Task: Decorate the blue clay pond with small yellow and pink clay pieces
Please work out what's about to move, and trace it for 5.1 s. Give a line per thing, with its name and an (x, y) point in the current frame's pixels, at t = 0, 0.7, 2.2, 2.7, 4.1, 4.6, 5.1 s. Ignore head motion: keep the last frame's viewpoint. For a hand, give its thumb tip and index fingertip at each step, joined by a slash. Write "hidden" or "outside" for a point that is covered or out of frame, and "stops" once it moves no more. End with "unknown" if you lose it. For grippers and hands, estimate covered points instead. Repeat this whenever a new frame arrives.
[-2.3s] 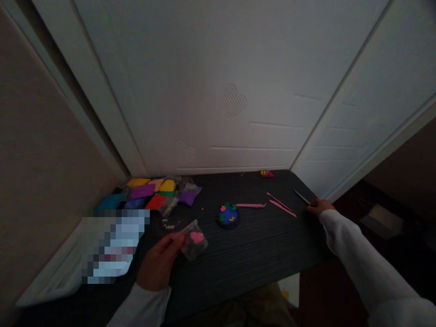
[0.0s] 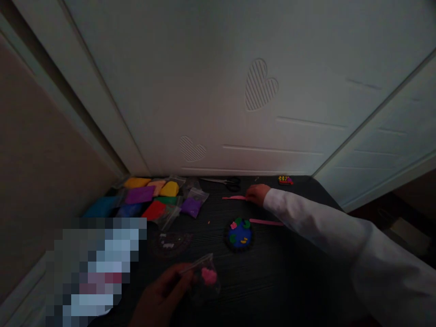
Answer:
pair of pink sculpting tools: (238, 197) (229, 192) (234, 193) stops
small clear plastic bag: (205, 277) (204, 281) (203, 278) (203, 278) (211, 288) (212, 288) (209, 310)
lump of pink clay: (209, 275) (210, 279) (206, 278) (206, 278) (216, 278) (215, 279) (213, 303)
left hand: (194, 272)/(197, 268) (195, 275)/(200, 268) (208, 230)/(210, 226) (210, 224)/(210, 224) (202, 278)/(199, 282) (208, 280)/(205, 283) (199, 287)/(196, 288)
right hand: (246, 199)/(244, 195) (239, 192)/(239, 189) (266, 208)/(262, 205) (267, 209)/(263, 205) (224, 315)/(213, 293) (225, 313)/(214, 292) (220, 302)/(214, 286)

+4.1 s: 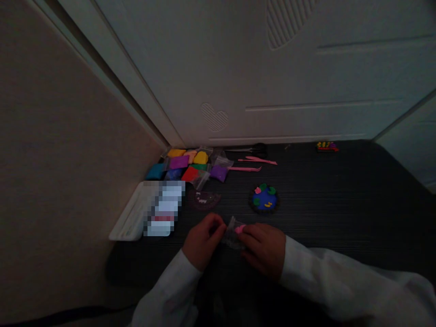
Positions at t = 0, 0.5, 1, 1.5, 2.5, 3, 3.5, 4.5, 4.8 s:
small clear plastic bag: (234, 234) (234, 234) (231, 247) (235, 244) (236, 246) (238, 247) (240, 243) stops
lump of pink clay: (239, 229) (238, 229) (235, 245) (239, 238) (240, 240) (240, 240) (241, 237) (242, 235) (235, 236)
left hand: (226, 226)/(224, 228) (230, 228)/(229, 230) (221, 230)/(220, 231) (222, 235)/(223, 235) (234, 241)/(237, 238) (236, 250)/(242, 235) (240, 244)/(246, 238) (244, 243)/(246, 237) (234, 241)/(237, 239)
right hand: (245, 255)/(236, 238) (245, 253)/(236, 238) (239, 245)/(236, 234) (244, 240)/(238, 238) (243, 243)/(241, 243) (245, 242)/(242, 240) (245, 241)/(251, 238) (247, 235)/(247, 234) (249, 235)/(248, 236)

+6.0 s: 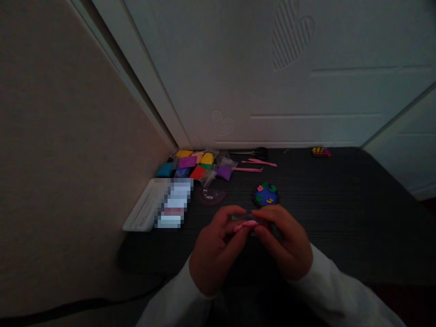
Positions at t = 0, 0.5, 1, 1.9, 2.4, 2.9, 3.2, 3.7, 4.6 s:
lump of pink clay: (246, 224) outside outside outside outside (250, 253) (262, 234) (268, 234) (272, 235)
translucent pinkish protractor: (212, 196) (212, 196) (212, 196) (212, 196) (212, 196) (212, 196) (214, 196) (212, 191) (208, 186)
left hand: (247, 229)/(245, 213) outside/(260, 312) outside outside outside (247, 249)/(249, 252) (222, 206)/(222, 198) (218, 198)/(213, 187) (234, 219)/(237, 207)
right hand: (259, 232)/(254, 216) outside unknown

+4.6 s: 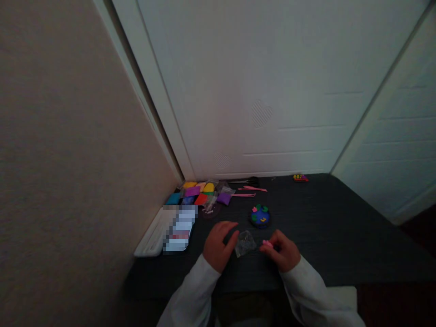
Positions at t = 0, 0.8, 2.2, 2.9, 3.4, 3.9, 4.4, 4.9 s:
lump of pink clay: (267, 244) (277, 234) hidden hidden hidden hidden hidden hidden
left hand: (236, 232)/(237, 223) (233, 237)/(229, 220) (259, 224)/(261, 220) (260, 224)/(262, 223) (256, 226)/(259, 222) stops
right hand: (261, 246)/(272, 248) (276, 231)/(272, 227) (269, 225)/(265, 221) (268, 226)/(265, 224) (272, 225)/(268, 221) stops

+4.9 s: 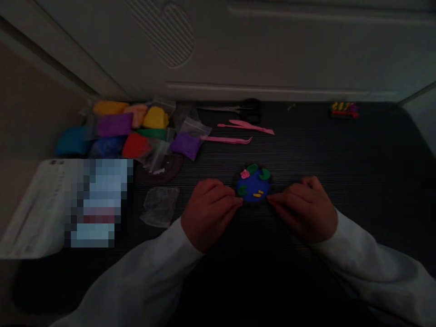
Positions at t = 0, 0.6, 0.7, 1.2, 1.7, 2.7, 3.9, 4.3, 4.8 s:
left hand: (239, 206)/(244, 202) (232, 199)/(235, 191) (232, 200)/(235, 192) (230, 192)/(236, 186) (231, 192)/(237, 184) (231, 192)/(237, 184) (238, 184)/(234, 184) (237, 179)/(233, 178) (237, 179)/(234, 179)
right hand: (275, 205)/(270, 199) (279, 202)/(271, 196) (279, 203)/(272, 197) (281, 196)/(275, 190) (281, 194)/(274, 188) (279, 193)/(271, 183) (272, 181)/(275, 184) (278, 177)/(277, 178) (275, 177)/(274, 178)

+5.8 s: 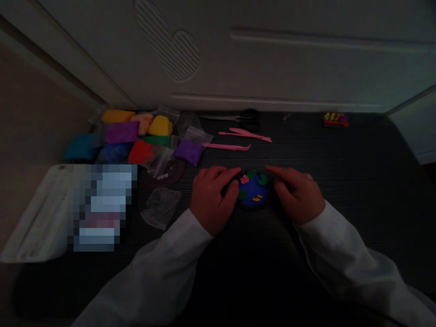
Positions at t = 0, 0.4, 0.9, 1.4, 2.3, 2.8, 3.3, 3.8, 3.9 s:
lump of pink clay: hidden hidden hidden hidden hidden hidden (301, 171) (303, 186) (304, 187)
left hand: (236, 182)/(240, 170) (240, 182)/(244, 174) (247, 181)/(249, 171) (249, 177)/(253, 166) (248, 172)/(254, 173) (253, 173)/(259, 169) (244, 167)/(250, 152) (242, 166)/(246, 155) (242, 166)/(246, 155)
right hand: (277, 181)/(265, 169) (275, 183)/(262, 173) (269, 185)/(259, 172) (272, 187)/(265, 169) (262, 201)/(254, 191) (262, 201)/(255, 191) (297, 173)/(290, 163) (286, 184)/(294, 184) (282, 187)/(296, 185)

